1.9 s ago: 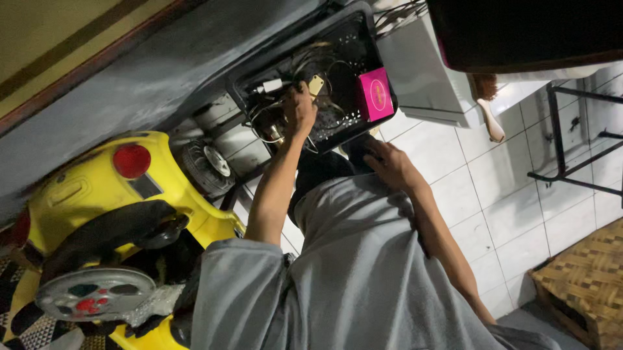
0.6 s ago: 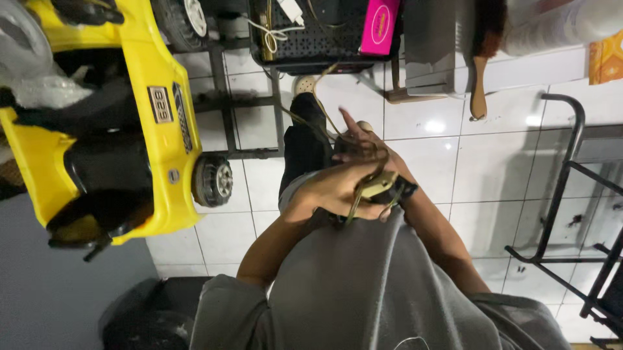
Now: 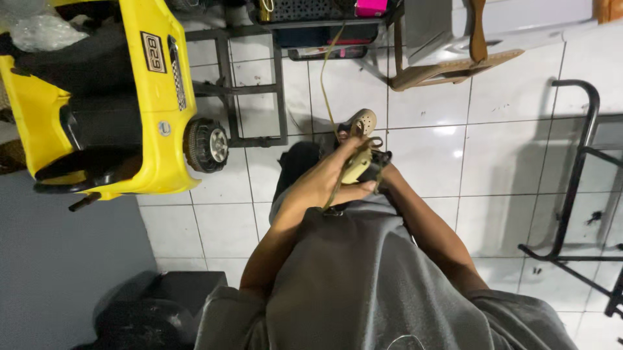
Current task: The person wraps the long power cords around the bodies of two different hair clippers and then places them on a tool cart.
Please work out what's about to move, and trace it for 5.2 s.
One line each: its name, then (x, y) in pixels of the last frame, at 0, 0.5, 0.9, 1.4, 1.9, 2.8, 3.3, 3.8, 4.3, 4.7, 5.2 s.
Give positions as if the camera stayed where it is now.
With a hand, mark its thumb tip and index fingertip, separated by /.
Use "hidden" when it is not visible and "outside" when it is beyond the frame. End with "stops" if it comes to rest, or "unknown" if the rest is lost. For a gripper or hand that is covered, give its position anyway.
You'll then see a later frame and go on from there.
cream and black corded hair clipper: (358, 169) (325, 227) (326, 222) (325, 212) (302, 196) (305, 164) (227, 163) (261, 188) (220, 192) (290, 188) (169, 202)
left hand: (370, 191)/(367, 145) (342, 223)/(332, 199) (348, 220)/(329, 192) (325, 226)/(313, 166) (323, 190)/(276, 143) (327, 180)/(316, 146) (227, 160)/(226, 141) (260, 186)/(265, 168) (224, 191)/(214, 175) (297, 189)/(297, 174) (143, 207)/(160, 196)
right hand: (337, 156)/(333, 150) (348, 213)/(350, 214) (358, 229)/(354, 225) (438, 203)/(440, 214) (388, 217)/(424, 179) (341, 188)/(345, 176) (374, 161)/(373, 175) (342, 175)/(346, 181) (386, 157)/(386, 171) (326, 176)/(324, 177) (387, 174)/(392, 177)

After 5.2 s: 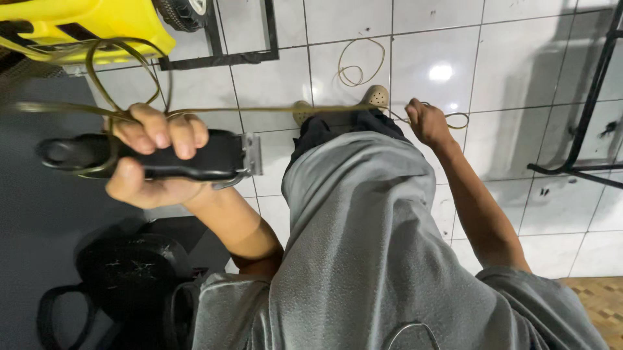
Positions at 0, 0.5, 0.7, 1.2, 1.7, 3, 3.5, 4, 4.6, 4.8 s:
cream and black corded hair clipper: (156, 156) (322, 124) (340, 126) (280, 118) (168, 141) (117, 180) (260, 130) (282, 121) (150, 149) (227, 131)
left hand: (121, 166)/(141, 148) (334, 116)/(337, 97) (361, 127)/(359, 109) (286, 109)/(282, 98) (158, 140)/(159, 127) (69, 197)/(82, 178) (239, 112)/(255, 94) (274, 101)/(283, 92) (77, 167)/(117, 148) (189, 124)/(211, 107)
right hand: (403, 103)/(407, 105) (348, 99)/(351, 102) (347, 118)/(339, 101) (348, 115)/(354, 116) (389, 101)/(392, 101) (422, 82)/(424, 100) (411, 60)/(402, 81) (331, 114)/(341, 122) (440, 56)/(439, 84) (445, 41)/(430, 65)

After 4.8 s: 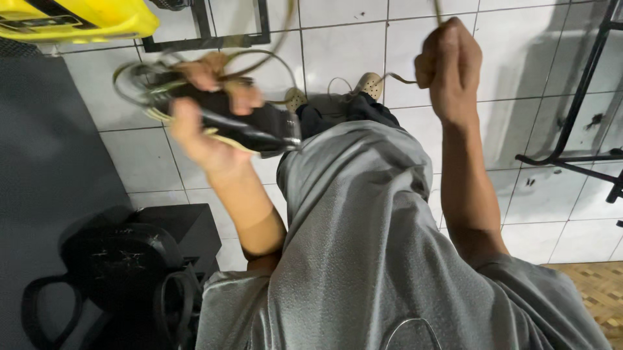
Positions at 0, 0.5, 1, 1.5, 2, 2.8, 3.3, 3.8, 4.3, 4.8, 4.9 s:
cream and black corded hair clipper: (226, 117) (283, 111) (115, 150) (278, 120) (152, 137) (243, 116) (277, 118) (309, 123) (357, 152) (356, 116) (364, 111)
left hand: (185, 108)/(208, 91) (266, 91)/(286, 65) (16, 179)/(50, 143) (257, 115)/(261, 85) (87, 139)/(111, 123) (223, 93)/(199, 33) (258, 83)/(269, 55) (307, 85)/(312, 85) (365, 132)/(371, 122) (360, 132)/(356, 110) (359, 118)/(359, 113)
right hand: (454, 34)/(436, 58) (338, 98)/(341, 93) (461, 48)/(457, 70) (424, 51)/(421, 61) (392, 48)/(411, 53) (404, 64)/(408, 55) (408, 43)/(424, 12) (376, 98)/(373, 52) (373, 105)/(368, 102) (383, 138)/(378, 132) (370, 151)/(370, 147)

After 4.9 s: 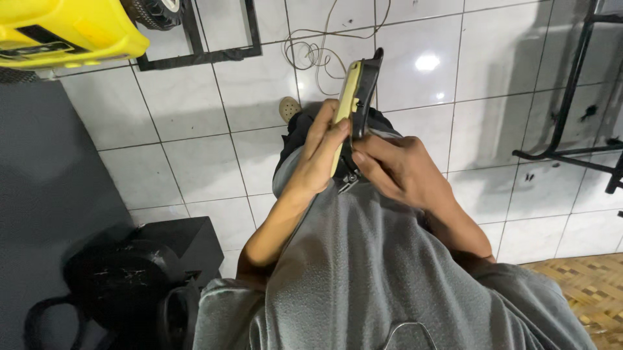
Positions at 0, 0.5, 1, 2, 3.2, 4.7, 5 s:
cream and black corded hair clipper: (354, 117) (339, 132) (320, 123) (348, 95) (357, 148) (365, 125) (367, 126)
left hand: (349, 124)/(349, 119) (335, 138)/(360, 121) (298, 121)/(341, 119) (357, 113)/(347, 87) (351, 132)/(369, 153) (372, 136)/(360, 100) (372, 143)/(360, 103)
right hand: (361, 157)/(361, 153) (399, 148)/(400, 150) (408, 130)/(397, 125) (392, 121)/(379, 122) (392, 146)/(392, 149) (398, 137)/(373, 156) (398, 142)/(377, 144)

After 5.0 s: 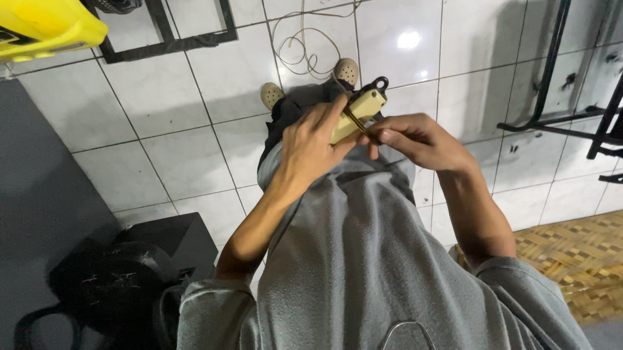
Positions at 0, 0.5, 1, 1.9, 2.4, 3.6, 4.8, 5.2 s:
cream and black corded hair clipper: (352, 119) (362, 140) (360, 129) (358, 140) (354, 138) (339, 134) (356, 131) (355, 128)
left hand: (359, 136)/(343, 95) (375, 150)/(359, 123) (366, 132)/(359, 113) (364, 149)/(353, 135) (367, 153)/(347, 122) (340, 136)/(358, 120) (349, 105)/(365, 122) (343, 102)/(364, 126)
right hand: (385, 135)/(365, 138) (395, 77)/(383, 98) (382, 68)/(379, 81) (362, 133)/(352, 138) (355, 101)/(350, 133) (412, 146)/(406, 145) (378, 135)/(382, 122) (392, 132)/(388, 123)

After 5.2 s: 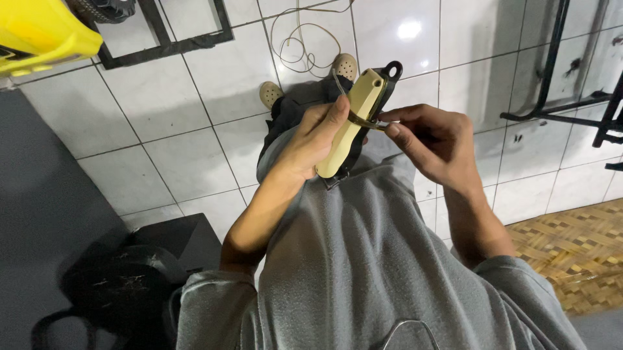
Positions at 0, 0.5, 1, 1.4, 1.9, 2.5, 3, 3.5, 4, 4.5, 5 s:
cream and black corded hair clipper: (355, 124) (352, 129) (356, 152) (365, 172) (342, 124) (346, 118) (323, 129) (356, 176) (348, 135) (356, 148) (363, 160)
left hand: (341, 99)/(364, 122) (347, 114)/(368, 128) (341, 136)/(376, 148) (383, 168)/(381, 150) (348, 108)/(357, 88) (356, 128)/(342, 77) (322, 112)/(340, 114) (382, 175)/(384, 162) (364, 121)/(371, 98) (369, 132)/(377, 126) (374, 138)/(387, 144)
right hand: (393, 127)/(388, 118) (401, 135)/(395, 127) (401, 122)/(400, 117) (393, 57)/(397, 52) (396, 152)/(389, 146) (402, 167)/(408, 169) (437, 147)/(424, 158) (366, 93)/(367, 92) (398, 149)/(391, 158) (396, 153)/(403, 163) (394, 133)/(403, 144)

